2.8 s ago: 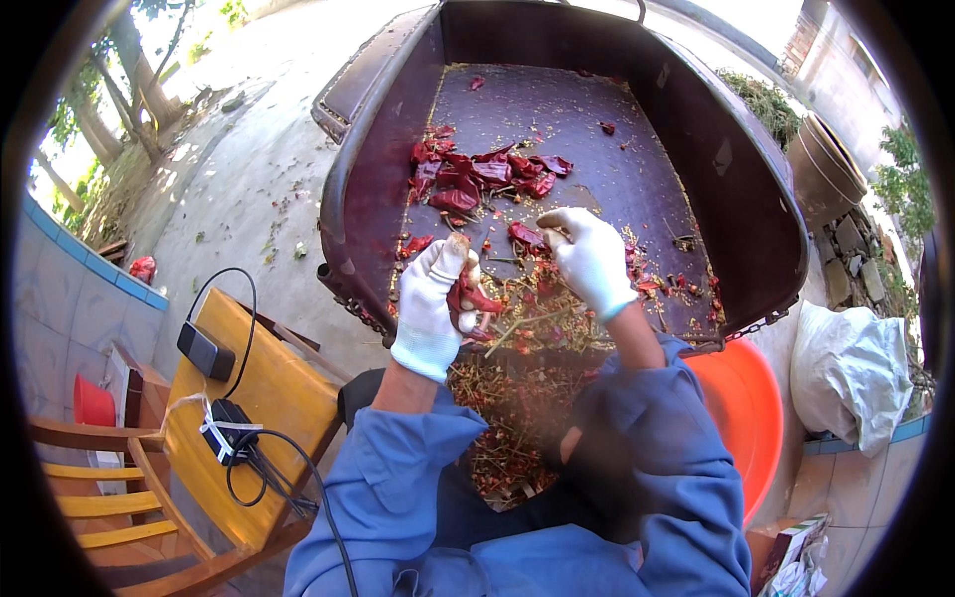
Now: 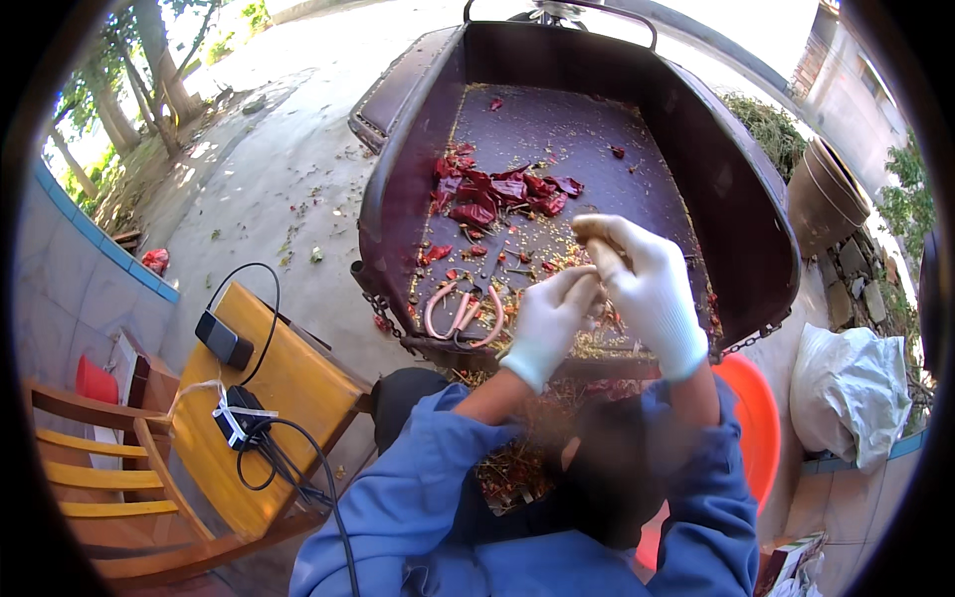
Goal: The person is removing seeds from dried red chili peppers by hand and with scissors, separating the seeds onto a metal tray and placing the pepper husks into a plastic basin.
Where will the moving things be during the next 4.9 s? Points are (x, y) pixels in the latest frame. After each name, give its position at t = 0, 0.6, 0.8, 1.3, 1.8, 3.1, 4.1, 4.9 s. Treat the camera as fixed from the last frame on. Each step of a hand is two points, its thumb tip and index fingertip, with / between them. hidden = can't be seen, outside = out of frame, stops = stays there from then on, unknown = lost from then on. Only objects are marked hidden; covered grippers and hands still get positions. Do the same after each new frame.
small pile of dried red chilies: (498, 193) (528, 194) (552, 211) (576, 212) stops
dried red chili pepper: hidden hidden hidden hidden (550, 291) (488, 282) (516, 300) hidden
dried red chili pepper: hidden hidden hidden hidden hidden (541, 249) (547, 277) (544, 322)
left hand: (590, 285)/(601, 281) (508, 261)/(521, 253) (514, 258)/(527, 251) (575, 282)/(553, 237) (561, 303)/(552, 280) (485, 258)/(491, 240) (545, 297)/(540, 258) (540, 297)/(551, 303)
right hand: (590, 240)/(577, 223) (486, 206)/(475, 201) (542, 231)/(530, 222) (604, 235)/(590, 228) (562, 281)/(566, 281) (549, 263)/(560, 257) (580, 271)/(560, 272) (566, 291)/(560, 281)

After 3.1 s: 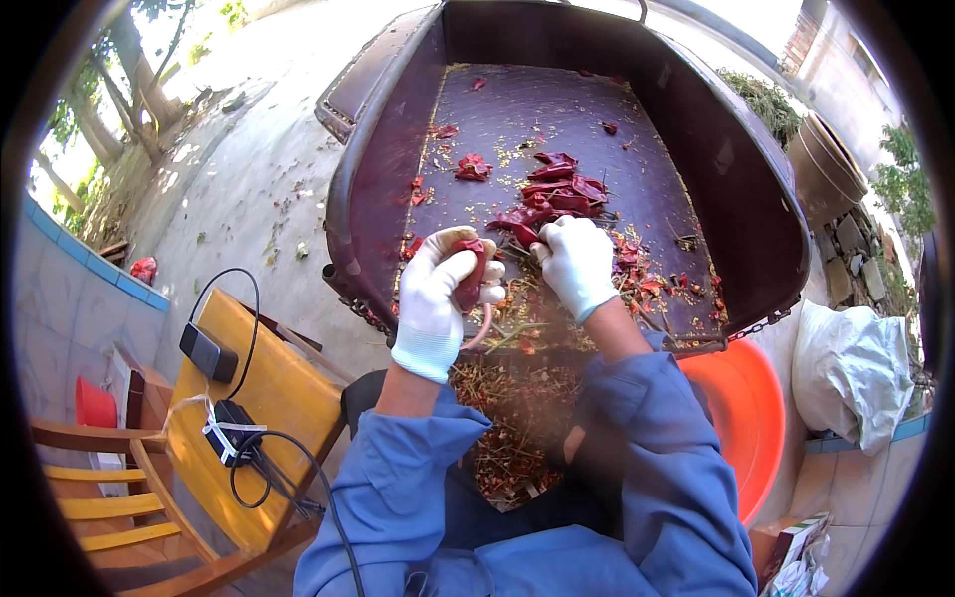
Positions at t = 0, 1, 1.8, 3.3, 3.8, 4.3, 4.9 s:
dried red chili pepper: (470, 276) (501, 295) hidden hidden hidden hidden hidden
dried red chili pepper: (527, 234) (534, 267) (534, 318) (484, 284) hidden hidden hidden
dried red chili pepper: hidden hidden hidden (569, 243) (539, 282) (523, 297) (490, 259)
left hand: (465, 250)/(471, 230) (533, 290)/(525, 247) (528, 290)/(541, 295) (491, 276)/(500, 248) (534, 299)/(532, 264) (535, 310)/(529, 279) (496, 271)/(506, 261)
right hand: (537, 248)/(549, 242) (571, 259)/(549, 261) (557, 283)/(549, 272) (573, 253)/(586, 240) (556, 289)/(558, 261) (546, 300)/(543, 280) (565, 276)/(557, 273)

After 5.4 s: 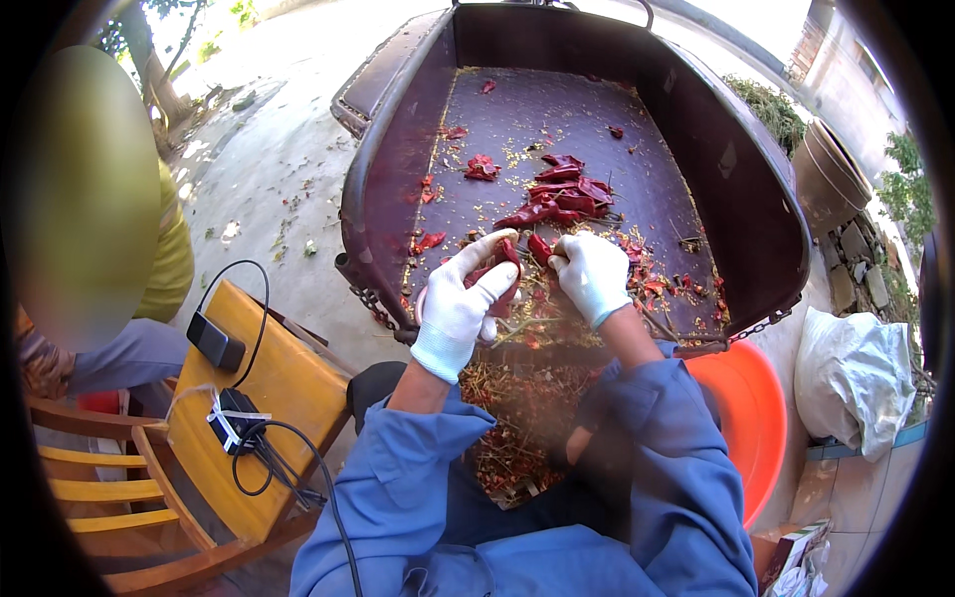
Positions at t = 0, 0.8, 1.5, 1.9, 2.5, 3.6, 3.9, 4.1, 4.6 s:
dried red chili pepper: (542, 249) (572, 384) (552, 462) (553, 460) (531, 440) hidden hidden hidden hidden
dried red chili pepper: hidden hidden hidden hidden hidden (554, 388) (534, 394) (535, 402) (668, 455)
left hand: (504, 271)/(506, 245) (542, 344)/(538, 317) (534, 413)/(530, 407) (534, 411)/(528, 401) (513, 387)/(514, 374) (537, 401)/(536, 371) (538, 402)/(531, 368) (541, 405)/(532, 368) (674, 399)/(672, 365)
right hand: (554, 258)/(563, 252) (566, 355)/(568, 342) (545, 410)/(546, 396) (548, 399)/(547, 391) (568, 378)/(559, 366) (569, 393)/(570, 387) (551, 396)/(540, 386) (550, 404)/(531, 391) (691, 442)/(688, 418)

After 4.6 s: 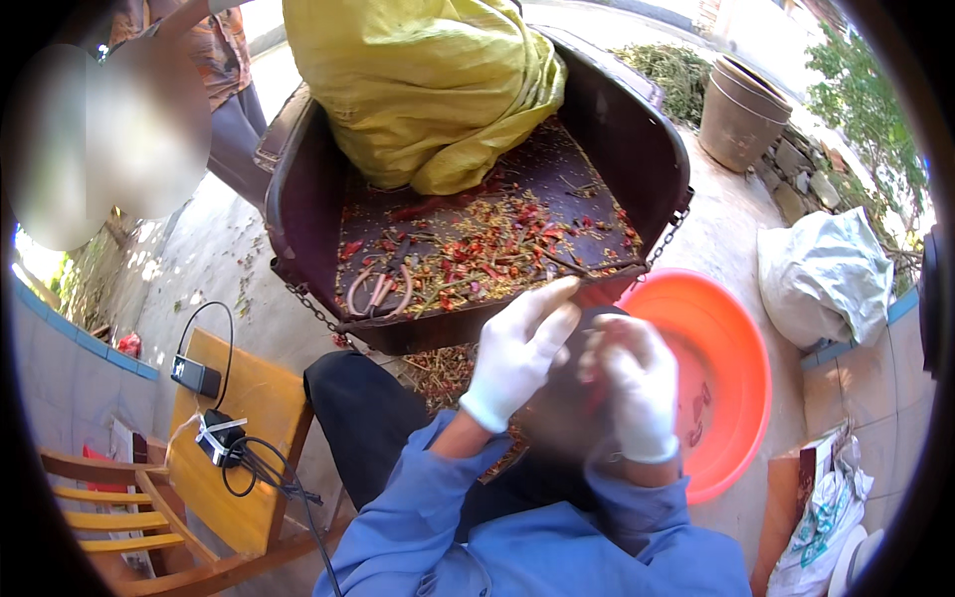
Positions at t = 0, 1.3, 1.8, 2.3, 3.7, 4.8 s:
pink-handled scissors: (385, 282) (385, 282) (387, 273) (385, 286) (460, 332) (456, 337)
dried red chili pepper: (594, 366) (578, 356) (515, 272) (517, 292) (490, 309) (485, 321)
left hand: (570, 305)/(569, 282) (544, 351)/(549, 325) (386, 292)/(374, 267) (383, 313)/(369, 285) (465, 341)/(459, 306) (459, 349)/(462, 310)
right hand: (611, 346)/(602, 326) (580, 343)/(575, 333) (520, 282)/(513, 272) (521, 297)/(514, 289) (497, 309)/(490, 299) (492, 323)/(483, 322)

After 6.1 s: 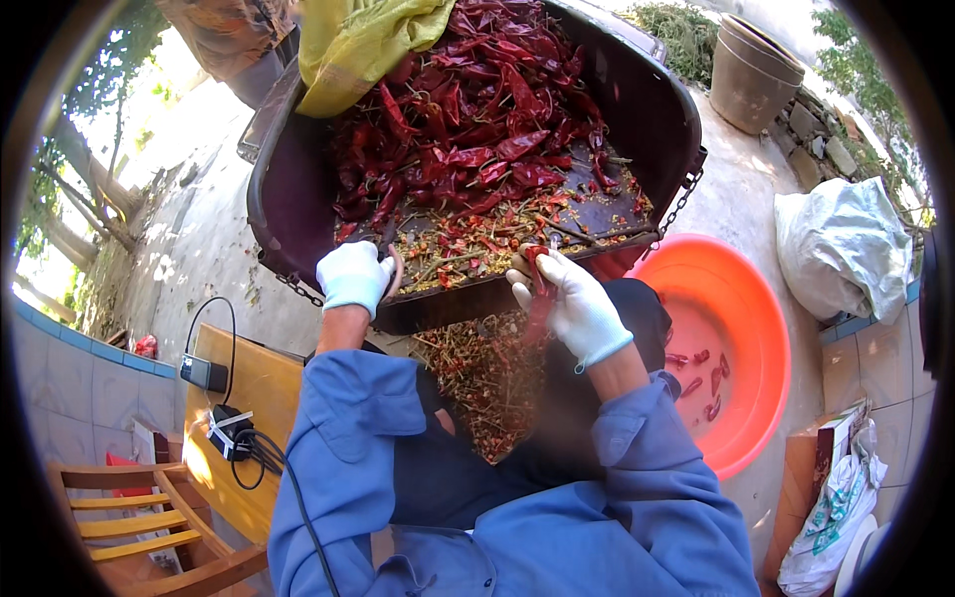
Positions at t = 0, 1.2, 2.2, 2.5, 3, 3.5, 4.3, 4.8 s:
dried red chili pepper: (537, 284) (476, 302) hidden hidden hidden hidden hidden hidden
dried red chili pepper: hidden hidden hidden hidden (530, 166) (462, 280) (464, 293) (411, 298)
left hand: (386, 257)/(370, 253) (467, 294)/(464, 269) (427, 264)/(434, 250) (433, 273)/(439, 260) (432, 260)/(440, 245) (467, 274)/(454, 246) (462, 294)/(461, 288) (398, 270)/(413, 249)
right hand: (544, 256)/(530, 249) (505, 296)/(496, 282) (534, 172)/(520, 149) (524, 167)/(521, 158) (534, 168)/(532, 166) (467, 281)/(466, 264) (475, 270)/(478, 289) (488, 243)/(486, 219)

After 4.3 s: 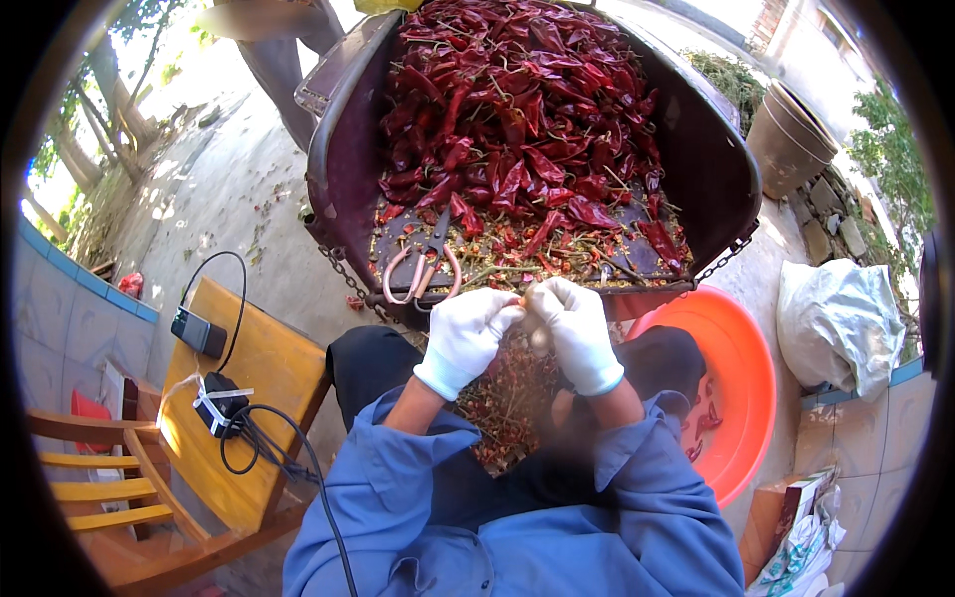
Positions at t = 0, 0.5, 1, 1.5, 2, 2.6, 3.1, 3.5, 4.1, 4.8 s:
dried red chili pepper: (516, 306) (463, 301) (457, 289) hidden hidden hidden hidden hidden hidden hidden
dried red chili pepper: (542, 234) (542, 234) (564, 241) (487, 279) (496, 305) (449, 293) (448, 292) hidden hidden hidden
wide dried red chili pepper: hidden hidden hidden (520, 264) (520, 264) (520, 264) (521, 270) (486, 289) (501, 314) (517, 309)
left hand: (514, 307)/(512, 300) (456, 269)/(475, 250) (476, 270)/(484, 260) (511, 276)/(502, 261) (513, 307)/(508, 286) (457, 267)/(468, 272) (487, 285)/(481, 266) (503, 294)/(485, 271) (507, 322)/(499, 293) (518, 314)/(511, 305)
right hand: (534, 285)/(531, 305) (545, 260)/(548, 236) (558, 241)/(562, 235) (520, 296)/(526, 285) (519, 296)/(522, 287) (551, 281)/(538, 247) (520, 284)/(527, 264) (508, 310)/(505, 274) (517, 299)/(524, 289) (532, 286)/(521, 283)

